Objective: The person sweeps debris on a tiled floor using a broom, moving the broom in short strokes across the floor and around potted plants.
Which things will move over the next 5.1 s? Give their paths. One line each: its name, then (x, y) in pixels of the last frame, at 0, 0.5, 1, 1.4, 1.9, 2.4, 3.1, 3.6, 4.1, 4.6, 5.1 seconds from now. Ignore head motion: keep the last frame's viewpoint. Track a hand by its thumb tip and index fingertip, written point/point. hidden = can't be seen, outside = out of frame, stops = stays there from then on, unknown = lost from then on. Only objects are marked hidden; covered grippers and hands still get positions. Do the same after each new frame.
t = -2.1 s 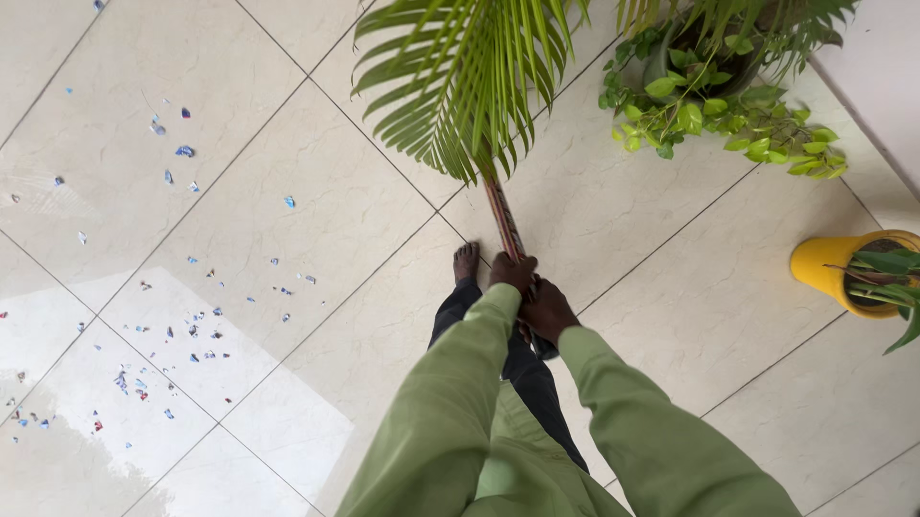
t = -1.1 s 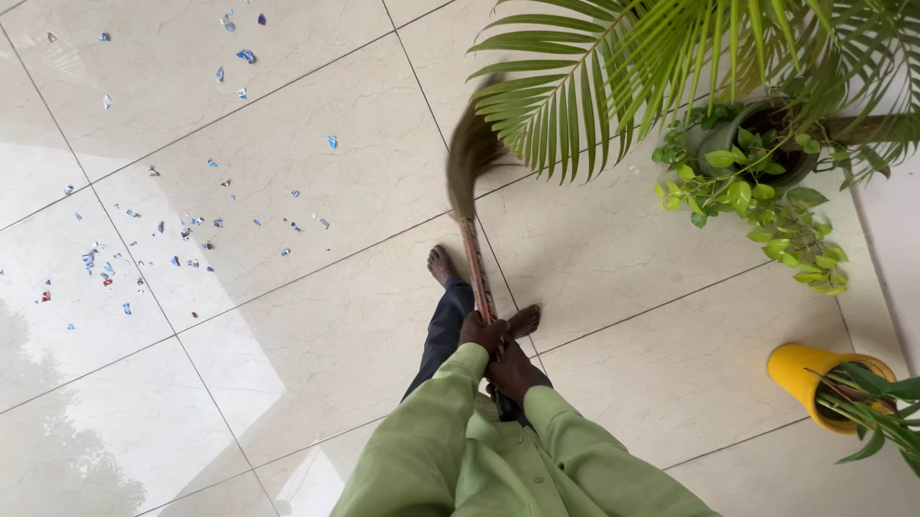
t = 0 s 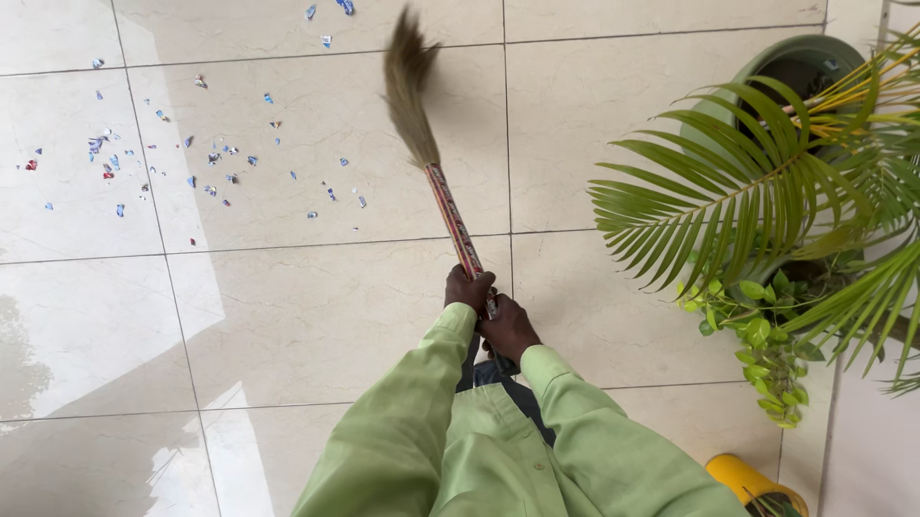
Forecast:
grass broom with red patterned handle: (438, 184) (517, 150) (434, 148) (516, 73) (417, 69) (486, 142) (416, 128) (427, 220) (380, 238) (427, 197) (379, 240)
left hand: (488, 275)/(472, 275) (548, 273)/(529, 257) (508, 226)/(492, 233) (589, 192)/(563, 186) (499, 141)/(485, 154) (562, 242)/(539, 230) (518, 222)/(501, 217) (509, 293)/(494, 293) (532, 289)/(516, 291) (529, 239)/(511, 230) (508, 281)/(493, 287)
right hand: (471, 322)/(484, 316) (509, 311)/(523, 314) (499, 269)/(505, 265) (562, 233)/(573, 231) (496, 181)/(503, 178) (548, 286)/(562, 275) (515, 277)/(530, 265) (502, 342)/(510, 328) (561, 343)/(555, 312) (526, 291)/(536, 282) (522, 332)/(524, 310)

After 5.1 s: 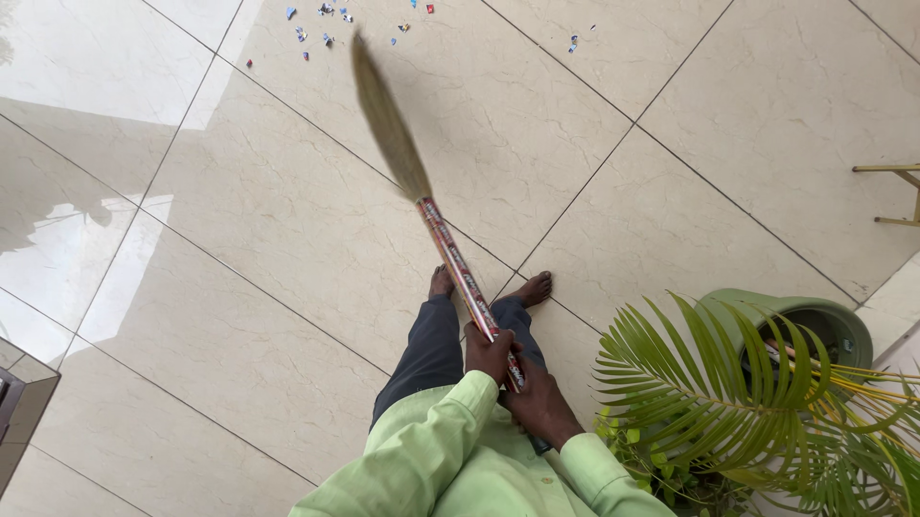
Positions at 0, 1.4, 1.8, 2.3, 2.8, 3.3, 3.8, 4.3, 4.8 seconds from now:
grass broom with red patterned handle: (434, 218) (425, 222) (456, 152) (288, 239) (428, 138) (281, 232) (418, 136) (256, 163) (332, 166)
left hand: (508, 332)/(491, 326) (501, 289)/(489, 293) (504, 279)/(491, 272) (395, 270)/(390, 276) (483, 248)/(470, 247) (397, 281)/(389, 289) (477, 239)/(461, 239) (377, 243)/(369, 246) (430, 231)/(415, 239)
right hand: (495, 388)/(507, 369) (491, 343)/(498, 332) (465, 323)/(479, 323) (385, 316)/(397, 301) (438, 290)/(445, 294) (384, 336)/(395, 318) (419, 273)/(430, 283) (349, 300)/(367, 288) (393, 280)/(400, 277)

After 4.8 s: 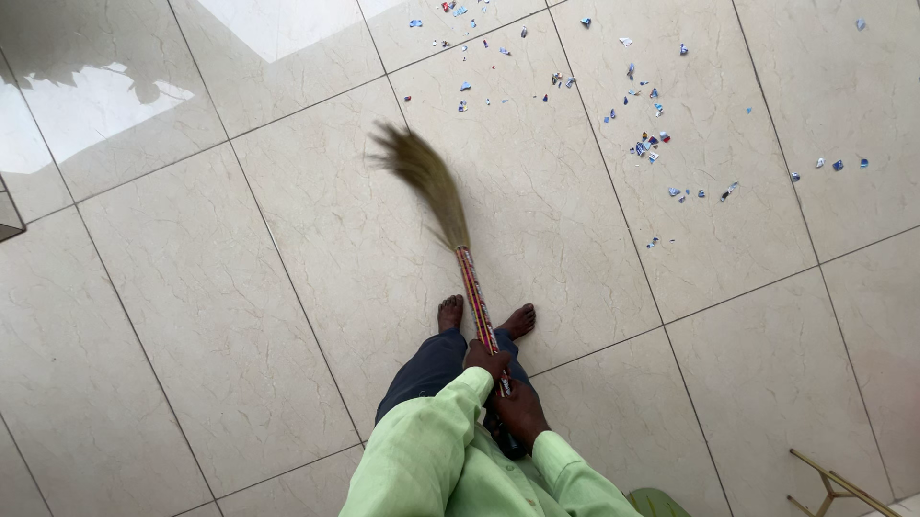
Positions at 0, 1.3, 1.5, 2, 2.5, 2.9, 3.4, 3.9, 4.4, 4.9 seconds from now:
grass broom with red patterned handle: (467, 261) (561, 237) (592, 228) (404, 247) (539, 206) (412, 164) (398, 180) (472, 141) (347, 157) (549, 98)
left hand: (505, 349)/(485, 345) (579, 334)/(557, 327) (588, 335)/(570, 325) (487, 306)/(473, 310) (556, 307)/(537, 298) (470, 274)/(457, 271) (460, 267)/(445, 273) (492, 254)/(474, 251) (427, 220)/(417, 225) (550, 204)/(532, 202)
right hand: (485, 396)/(488, 393) (559, 368)/(560, 376) (559, 364)/(558, 368) (497, 357)/(504, 346) (527, 332)/(527, 342) (445, 315)/(457, 311) (435, 299)/(441, 303) (449, 284)/(458, 288) (419, 250)/(429, 250) (515, 217)/(517, 232)

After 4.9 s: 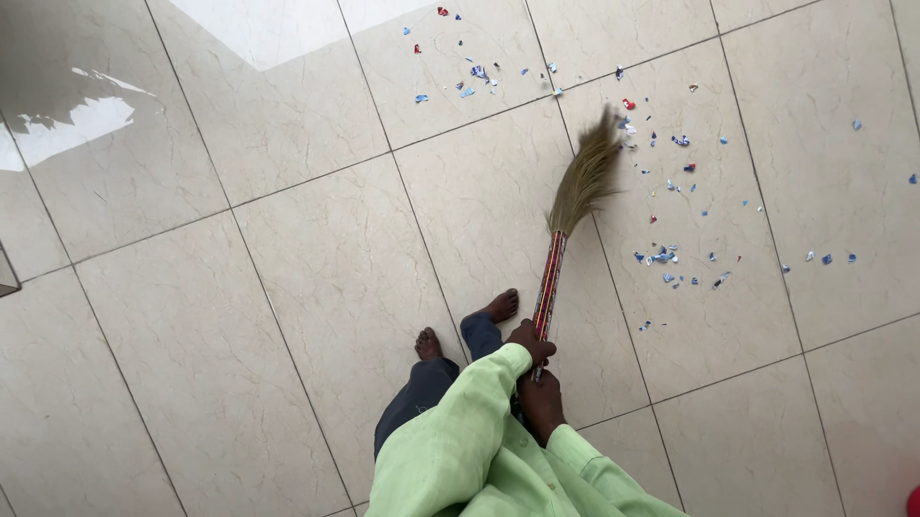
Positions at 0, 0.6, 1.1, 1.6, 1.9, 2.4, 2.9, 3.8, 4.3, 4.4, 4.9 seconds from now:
grass broom with red patterned handle: (556, 246) (384, 243) (555, 217) (382, 203) (380, 198) (488, 154) (291, 128) (448, 35) (405, 35) (453, 45) (504, 10)
left hand: (552, 348)/(535, 337) (460, 302)/(448, 308) (551, 321)/(536, 311) (456, 285)/(445, 286) (452, 275)/(439, 279) (482, 263)/(464, 253) (379, 204)/(375, 213) (457, 166)/(444, 155) (455, 133)/(434, 139) (482, 149)/(459, 150) (509, 141)/(490, 128)
right hand: (518, 373)/(519, 384) (470, 348)/(472, 342) (515, 342)/(515, 354) (452, 333)/(465, 317) (441, 310)/(452, 305) (434, 281)/(441, 290) (362, 240)/(376, 235) (426, 197)/(445, 194) (439, 140)/(441, 143) (455, 148)/(455, 156) (473, 149)/(481, 166)

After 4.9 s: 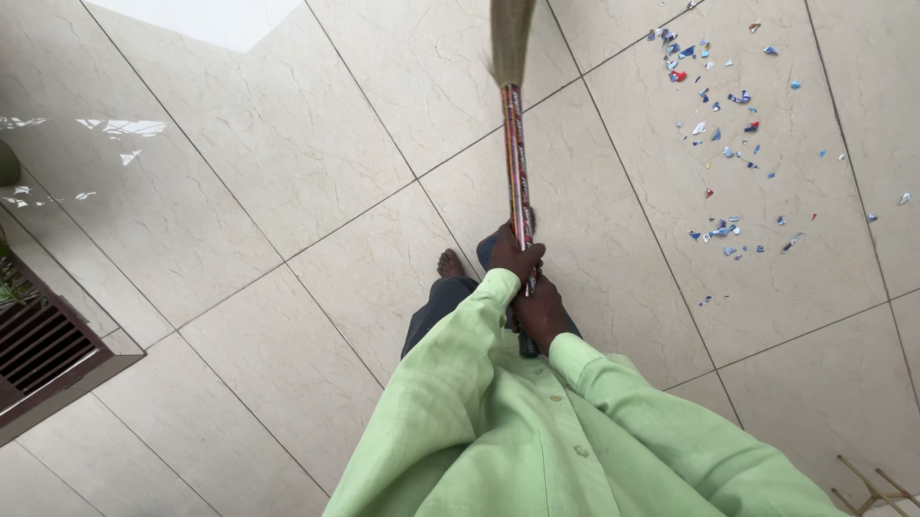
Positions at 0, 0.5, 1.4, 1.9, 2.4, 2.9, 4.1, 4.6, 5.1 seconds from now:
grass broom with red patterned handle: (513, 109) (379, 145) (349, 63) (408, 88) (383, 5) (299, 58) outside outside outside
left hand: (541, 246)/(518, 224) (473, 203)/(459, 212) (442, 176)/(425, 173) (462, 202)/(440, 199) (434, 152)/(416, 148) (398, 134)/(387, 144) (440, 69)/(432, 84) (450, 40)/(433, 42) (349, 4)/(339, 21)
right hand: (507, 284)/(516, 288) (467, 260)/(476, 255) (418, 228)/(435, 222) (421, 236)/(423, 235) (380, 188)/(386, 191) (367, 166)/(381, 166) (402, 86)/(414, 90) (400, 60)/(404, 82) (315, 17)/(335, 27)

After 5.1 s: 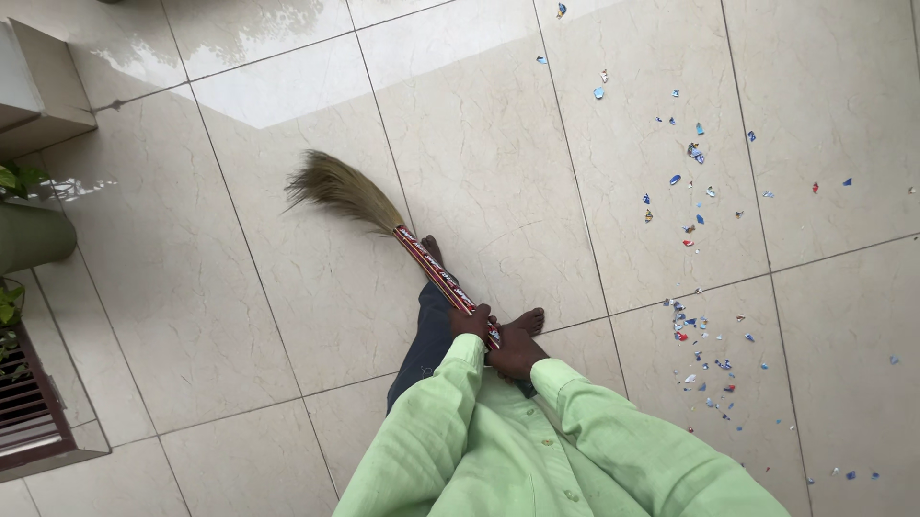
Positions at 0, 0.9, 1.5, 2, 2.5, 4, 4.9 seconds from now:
grass broom with red patterned handle: (411, 243) (348, 138) (510, 149) (400, 88) (537, 114) outside outside
left hand: (489, 307)/(474, 309) (427, 224)/(412, 227) (517, 254)/(496, 247) (463, 189)/(445, 191) (541, 221)/(525, 215) (471, 96)/(459, 92) (507, 91)/(507, 58)
right hand: (484, 358)/(490, 356) (406, 267)/(414, 263) (478, 266)/(477, 272) (448, 220)/(456, 222) (513, 223)/(508, 229) (431, 110)/(439, 115) (465, 62)/(476, 73)

